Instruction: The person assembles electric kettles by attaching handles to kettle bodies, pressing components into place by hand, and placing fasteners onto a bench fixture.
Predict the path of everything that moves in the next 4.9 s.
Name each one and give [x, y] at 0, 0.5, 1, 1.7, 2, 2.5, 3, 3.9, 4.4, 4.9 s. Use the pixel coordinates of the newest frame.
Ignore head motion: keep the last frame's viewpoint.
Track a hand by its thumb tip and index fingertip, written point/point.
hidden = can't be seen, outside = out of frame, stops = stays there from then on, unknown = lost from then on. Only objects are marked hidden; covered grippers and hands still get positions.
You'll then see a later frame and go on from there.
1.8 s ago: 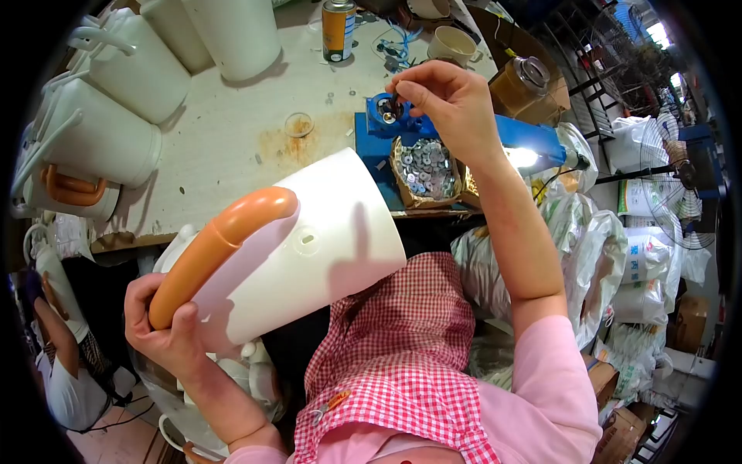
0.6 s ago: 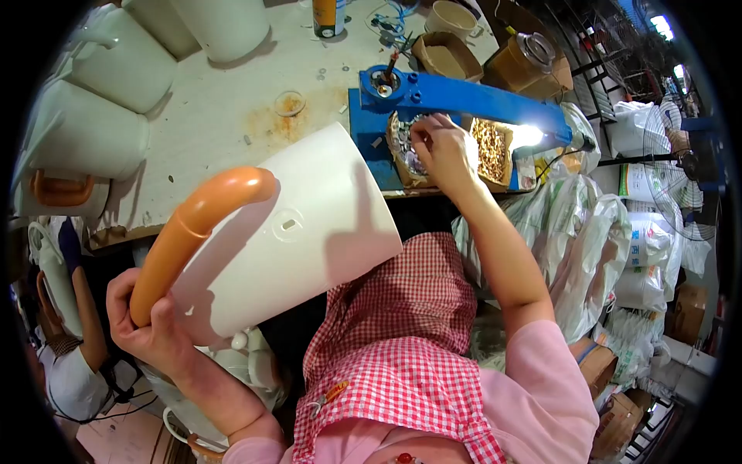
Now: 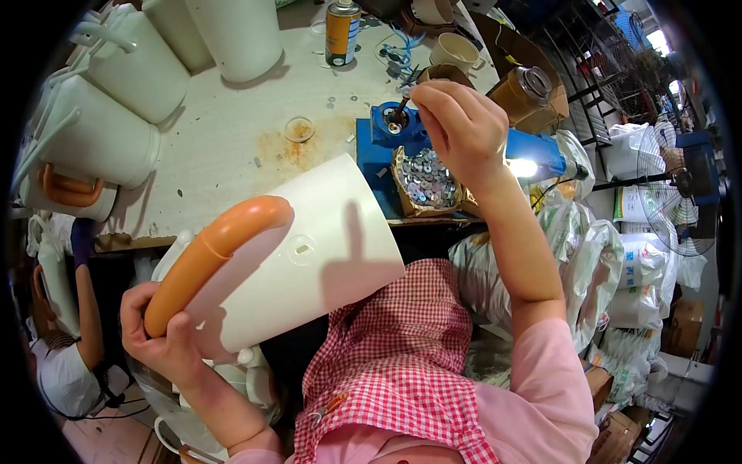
white kettle body: [294, 255] [288, 238] [371, 113] [372, 132] [382, 136] [397, 137] [389, 142] [391, 137] [293, 161] [460, 324]
orange kettle handle: [209, 248] [198, 204] [310, 44] [387, 49] [386, 48] [399, 59] [404, 70] [397, 72] [225, 119] [447, 337]
left hand: [184, 314]/[158, 289] [165, 263]/[146, 248] [285, 69]/[250, 61] [386, 51]/[356, 47] [406, 60]/[381, 60] [420, 74]/[389, 75] [421, 85]/[393, 77] [411, 87]/[385, 77] [312, 71]/[302, 71] [457, 334]/[446, 310]
right hand: [423, 102]/[419, 93] [392, 183]/[369, 184] [450, 121]/[426, 108] [444, 115]/[420, 112] [443, 115]/[419, 105] [439, 114]/[415, 101] [440, 113]/[418, 106] [445, 109]/[426, 101] [495, 250]/[515, 244] [486, 374]/[494, 374]

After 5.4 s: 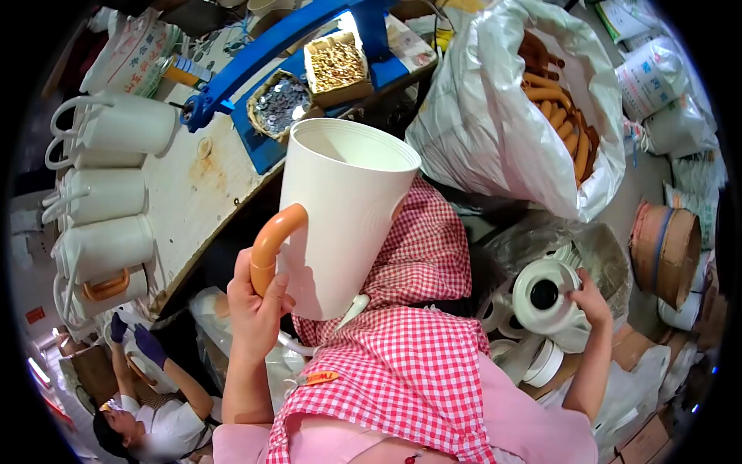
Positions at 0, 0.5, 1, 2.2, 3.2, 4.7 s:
white kettle body: [339, 220] [281, 255] [253, 261] [133, 247] [122, 269] [122, 269]
orange kettle handle: [267, 246] [263, 298] [272, 298] [124, 262] [114, 244] [114, 244]
white round base cap: [545, 296] [362, 135] [328, 137] [155, 180] hidden [173, 255]
left hand: [284, 271]/[274, 247] [271, 316]/[252, 291] [287, 318]/[261, 294] [120, 256]/[116, 252] [142, 203]/[128, 176] [173, 320]/[168, 326]
right hand: [565, 297]/[569, 280] [347, 227]/[322, 138] [282, 207]/[280, 156] [257, 152]/[268, 166] [278, 188]/[278, 191] [368, 206]/[368, 205]

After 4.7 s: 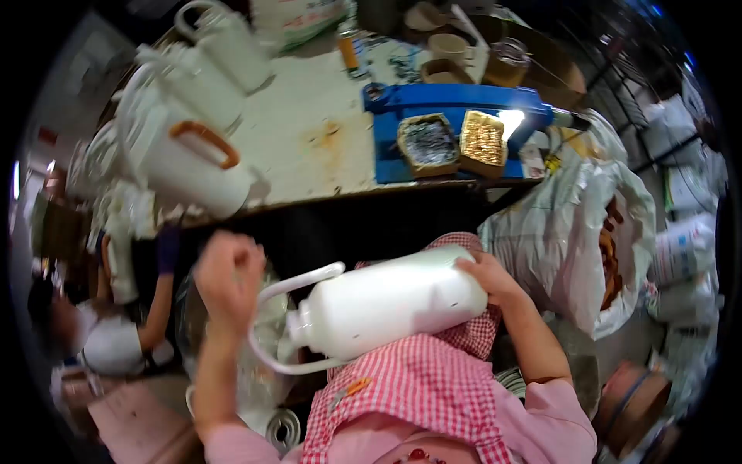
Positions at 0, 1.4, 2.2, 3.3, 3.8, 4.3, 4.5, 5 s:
white kettle body: [388, 304] [361, 258] [352, 250] [358, 250] [354, 245] [304, 233] [278, 228] [292, 119]
small brass rivet: hidden [443, 117] [374, 75] [374, 73] hidden hidden hidden hidden
small silver washer: hidden hidden hidden [404, 111] [367, 69] hidden hidden hidden
left hand: [261, 249]/[250, 251] [278, 268]/[280, 253] [278, 258]/[281, 246] [284, 262]/[282, 245] [282, 257]/[282, 241] [208, 276]/[219, 272] [194, 278]/[206, 270] [188, 166]/[198, 156]
right hand: [456, 259]/[451, 258] [443, 111]/[442, 105] [376, 71]/[374, 67] [410, 118]/[407, 111] [381, 76]/[376, 71] [378, 192]/[372, 190] [332, 188]/[335, 172] [353, 67]/[353, 64]

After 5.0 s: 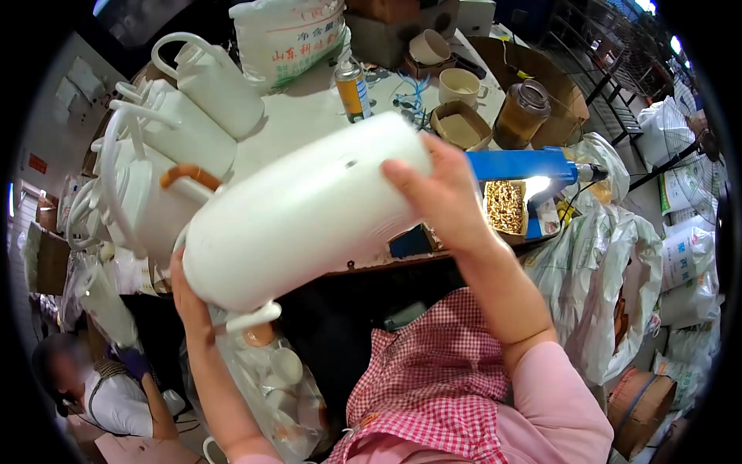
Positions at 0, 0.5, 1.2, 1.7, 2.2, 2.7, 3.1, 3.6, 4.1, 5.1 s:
white kettle body: [304, 215] [424, 166] [438, 163] [441, 170] [467, 172] [460, 170] [461, 169] [446, 170] [436, 172] [416, 184]
orange kettle handle: hidden hidden hidden hidden hidden hidden [661, 299] [525, 323] [480, 379] [457, 166]
left hand: [185, 261]/[193, 242] [302, 158]/[318, 157] [327, 155]/[338, 155] [336, 161]/[327, 143] [403, 159]/[396, 126] [398, 152]/[387, 126] [397, 154]/[389, 125] [418, 172]/[388, 131] [418, 170]/[390, 133] [408, 165]/[386, 137]
right hand: [385, 162]/[379, 148] [528, 144]/[518, 135] [538, 142]/[529, 133] [531, 144]/[521, 136] [644, 275]/[644, 268] [613, 280]/[614, 266] [664, 283]/[665, 292] [522, 249]/[518, 218] [482, 380]/[480, 359] [391, 125]/[410, 135]

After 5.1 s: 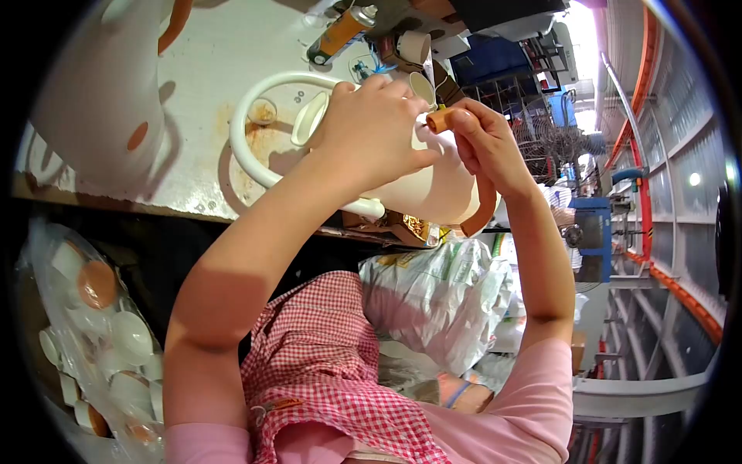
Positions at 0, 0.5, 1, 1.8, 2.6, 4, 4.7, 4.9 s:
white kettle body: [420, 168] [413, 169] [425, 168] [428, 177] [455, 175] [270, 252] stops
orange kettle handle: [481, 180] [479, 172] [452, 119] [449, 119] [499, 101] [184, 205] [187, 200] [181, 202]
left hand: [427, 148]/[416, 109] [422, 150]/[412, 109] [423, 154]/[416, 111] [423, 151]/[429, 111] [495, 104]/[470, 83] [155, 299]/[109, 257] [152, 297]/[99, 245] [144, 300]/[90, 244]
right hand: [452, 111]/[443, 125] [445, 115]/[447, 125] [436, 127]/[460, 116] [434, 127]/[454, 119] [501, 212]/[494, 207] [419, 122]/[416, 123] [369, 192]/[367, 188] [385, 198]/[386, 194]

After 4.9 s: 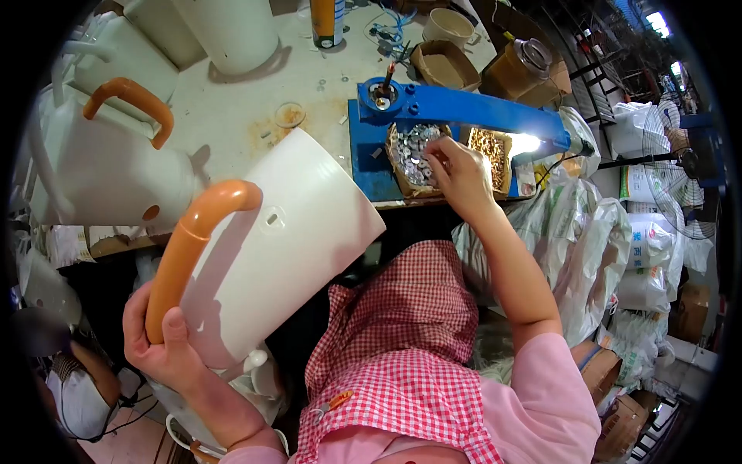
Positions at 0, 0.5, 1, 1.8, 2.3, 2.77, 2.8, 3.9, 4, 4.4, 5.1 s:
white kettle body: [276, 246] [281, 249] [268, 259] [276, 269] [273, 242] [323, 119] [331, 115] [356, 119] [359, 122] [372, 125] [372, 120]
orange kettle handle: [189, 237] [200, 244] [204, 263] [207, 260] [185, 221] [243, 47] [254, 42] [370, 26] [359, 12] [384, 30] [394, 50]
small silver washer: [425, 153] [404, 55] hidden hidden hidden hidden hidden hidden hidden hidden hidden
left hand: [165, 305]/[142, 279] [184, 310]/[162, 287] [195, 312]/[164, 293] [203, 309]/[174, 293] [168, 271]/[147, 258] [211, 94]/[175, 85] [224, 83]/[187, 72] [383, 30]/[355, 31] [386, 20]/[362, 27] [419, 44]/[384, 44] [407, 64]/[368, 47]
right hand: [430, 157]/[430, 152] [418, 71]/[423, 62] [404, 82]/[409, 76] [383, 88]/[381, 76] [440, 173]/[441, 154] [423, 96]/[406, 77] [430, 95]/[413, 76] [443, 95]/[432, 82] [442, 96]/[429, 82] [440, 95]/[433, 80] [439, 95]/[429, 86]

